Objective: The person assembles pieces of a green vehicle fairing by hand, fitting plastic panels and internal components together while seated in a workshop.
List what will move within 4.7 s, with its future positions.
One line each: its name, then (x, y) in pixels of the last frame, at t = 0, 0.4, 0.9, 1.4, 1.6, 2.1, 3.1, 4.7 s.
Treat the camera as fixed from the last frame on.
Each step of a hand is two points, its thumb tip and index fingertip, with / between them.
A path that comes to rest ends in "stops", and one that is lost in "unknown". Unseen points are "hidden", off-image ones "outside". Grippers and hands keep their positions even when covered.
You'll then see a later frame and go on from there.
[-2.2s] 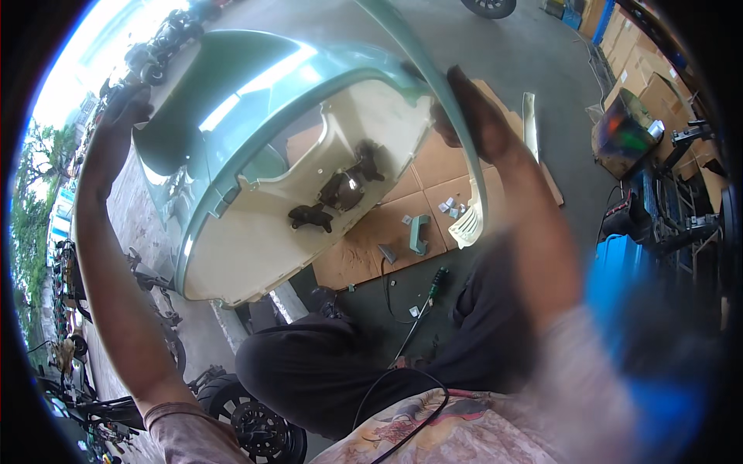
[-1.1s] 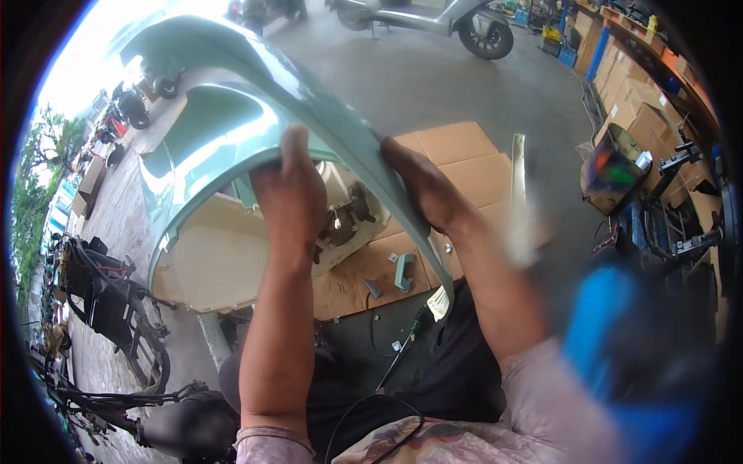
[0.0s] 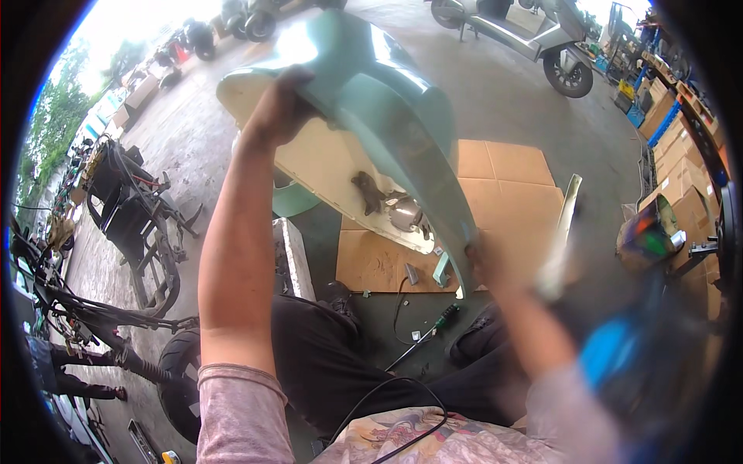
large green fairing shell: (337, 128) (373, 99) (386, 116) (369, 129) (363, 134) (352, 144) (352, 158) (354, 149)
curved green vented trim panel: (418, 168) (387, 186) (359, 205) (323, 228) (336, 239) (334, 244) (333, 251) (339, 254)
left hand: (305, 68)/(332, 72) (297, 67)/(325, 69) (310, 84)/(319, 99) (275, 95)/(292, 103) (259, 102)/(277, 114) (245, 118)/(264, 111) (243, 115)/(264, 118) (242, 114)/(255, 110)
right hand: (464, 245)/(468, 242) (450, 256)/(451, 241) (412, 269)/(420, 255) (399, 281)/(402, 267) (401, 287)/(398, 267) (403, 281)/(400, 259) (385, 285)/(389, 266) (383, 288)/(386, 254)

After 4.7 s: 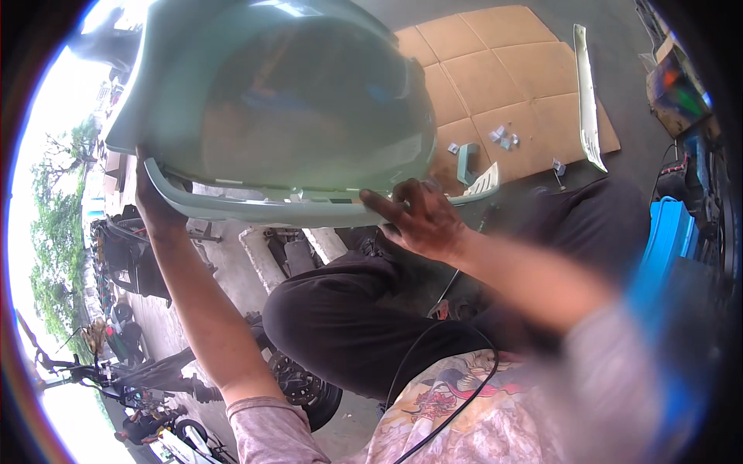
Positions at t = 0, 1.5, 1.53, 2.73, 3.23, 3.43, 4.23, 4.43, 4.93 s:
large green fairing shell: (284, 93) (275, 93) (278, 86) (287, 72) (256, 70) (252, 58) (273, 97) stops
curved green vented trim panel: (319, 215) (292, 199) (291, 185) (397, 33) (347, 56) (337, 75) (288, 196) stops
left hand: (145, 147)/(161, 130) (144, 143)/(158, 124) (147, 140)/(161, 119) (167, 40)/(180, 26) (178, 43)/(196, 28) (176, 53)/(196, 38) (140, 131)/(158, 115) (139, 132)/(158, 115) (135, 138)/(155, 118)
right hand: (391, 228)/(369, 195) (381, 228)/(374, 173) (382, 224)/(377, 166) (404, 136)/(418, 82) (398, 156)/(406, 105) (389, 163)/(393, 116) (356, 202)/(351, 165) (357, 205)/(348, 170) (354, 206)/(345, 170)

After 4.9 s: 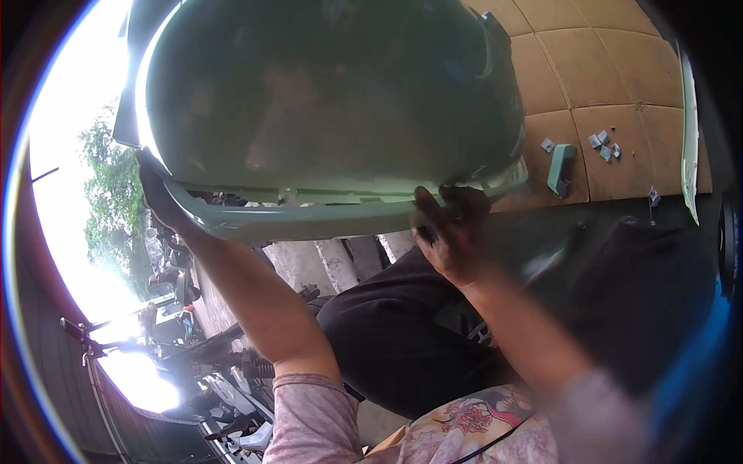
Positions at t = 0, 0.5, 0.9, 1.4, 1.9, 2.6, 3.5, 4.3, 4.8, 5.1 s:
large green fairing shell: (325, 87) (327, 85) (328, 78) (324, 80) (326, 75) (346, 36) (365, 27) (369, 25) (373, 36) (364, 31)
curved green vented trim panel: (342, 219) (345, 218) (345, 204) (341, 203) (352, 189) (358, 152) (378, 186) (390, 139) (385, 182) (371, 187)
left hand: (148, 167)/(165, 139) (142, 155)/(155, 136) (149, 130)/(164, 114) (148, 124)/(164, 106) (153, 125)/(148, 111) (151, 78)/(151, 63) (173, 60)/(180, 46) (182, 85)/(179, 70) (163, 92)/(178, 72) (161, 99)/(172, 78)
right hand: (426, 226)/(417, 195) (430, 228)/(420, 190) (424, 219)/(416, 181) (410, 219)/(401, 179) (404, 208)/(399, 160) (417, 195)/(432, 140) (455, 233)/(483, 184) (462, 214)/(498, 141) (448, 237)/(484, 175) (445, 244)/(476, 185)

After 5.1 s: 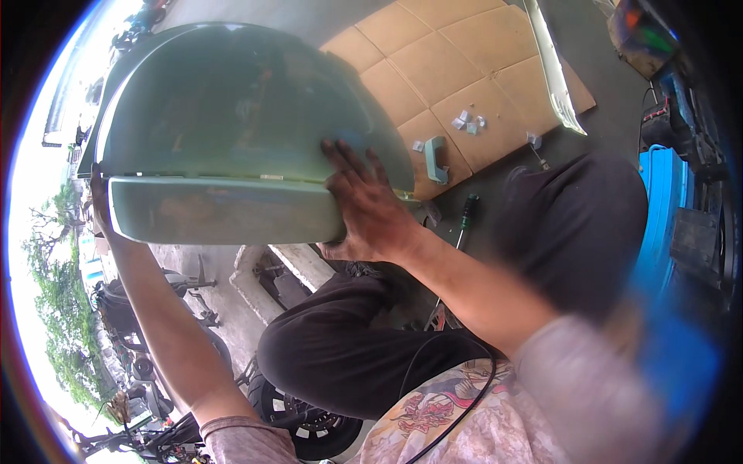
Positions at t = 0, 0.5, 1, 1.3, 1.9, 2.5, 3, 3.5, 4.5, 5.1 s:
large green fairing shell: (238, 104) (235, 104) (251, 167) (245, 176) (249, 154) (287, 178) (285, 187) (275, 199) (204, 173) (178, 142)
curved green vented trim panel: (255, 211) (264, 207) (407, 62) (387, 63) (373, 67) (405, 88) (412, 105) (358, 110) (365, 112) (319, 132)
left hand: (102, 179)/(108, 162) (109, 164)/(123, 144) (95, 182)/(101, 143) (94, 185)/(104, 141) (150, 153)/(149, 129) (134, 138)/(138, 116) (132, 143)/(142, 115) (129, 164)/(137, 129) (172, 163)/(162, 144) (188, 174)/(164, 159)
right hand: (329, 241)/(330, 183) (353, 247)/(351, 182) (409, 107)/(394, 74) (373, 66)/(367, 54) (361, 81)/(349, 60) (404, 143)/(391, 91) (402, 176)/(400, 129) (347, 158)/(348, 82) (487, 110)/(450, 106) (433, 156)/(401, 156)

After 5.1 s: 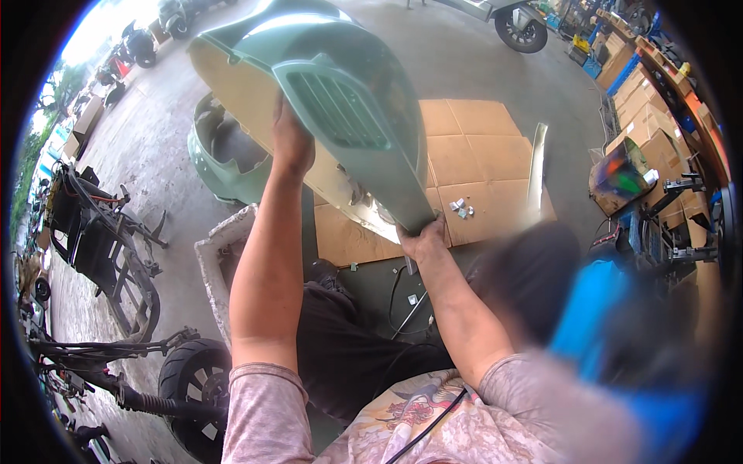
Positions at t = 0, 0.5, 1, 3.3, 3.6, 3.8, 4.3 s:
large green fairing shell: (331, 81) (290, 111) (273, 117) hidden hidden (273, 121) (286, 110)
curved green vented trim panel: (371, 157) (416, 156) (418, 139) (404, 175) (407, 165) (410, 149) (404, 142)
left hand: (316, 106)/(307, 82) (331, 84)/(327, 69) (323, 85)/(323, 78) unknown
right hand: (443, 212)/(419, 203) (426, 205)/(411, 210) (426, 215)/(432, 197) (413, 205)/(426, 184) (411, 207)/(425, 185) (411, 208)/(426, 184) (403, 216)/(420, 188)

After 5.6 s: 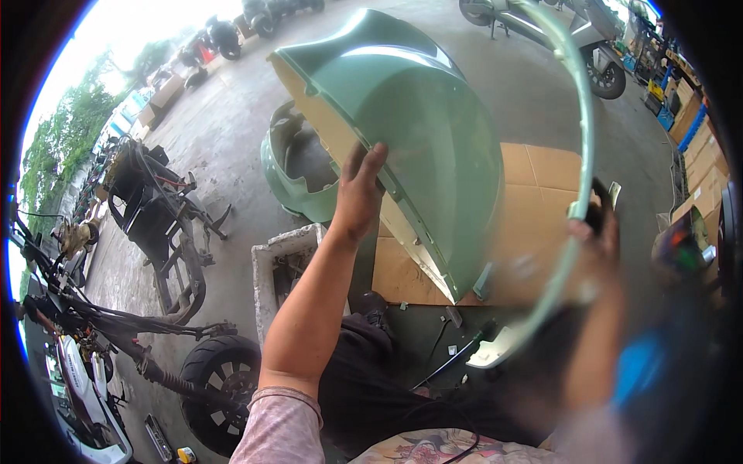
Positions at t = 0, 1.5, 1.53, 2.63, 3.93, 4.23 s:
large green fairing shell: (406, 145) (410, 175) (411, 175) (417, 152) (419, 146) (426, 144)
curved green vented trim panel: (583, 191) (548, 271) (550, 270) (375, 226) (370, 213) (380, 206)
left hand: (377, 148)/(380, 134) (350, 160)/(348, 136) (351, 161)/(348, 136) (348, 198)/(360, 173) (358, 201)/(366, 191) (356, 182)/(376, 174)
right hand: (573, 219)/(583, 183) (612, 212)/(605, 204) (612, 213)/(606, 203) (404, 299)/(426, 232) (391, 299)/(422, 221) (412, 291)/(456, 215)

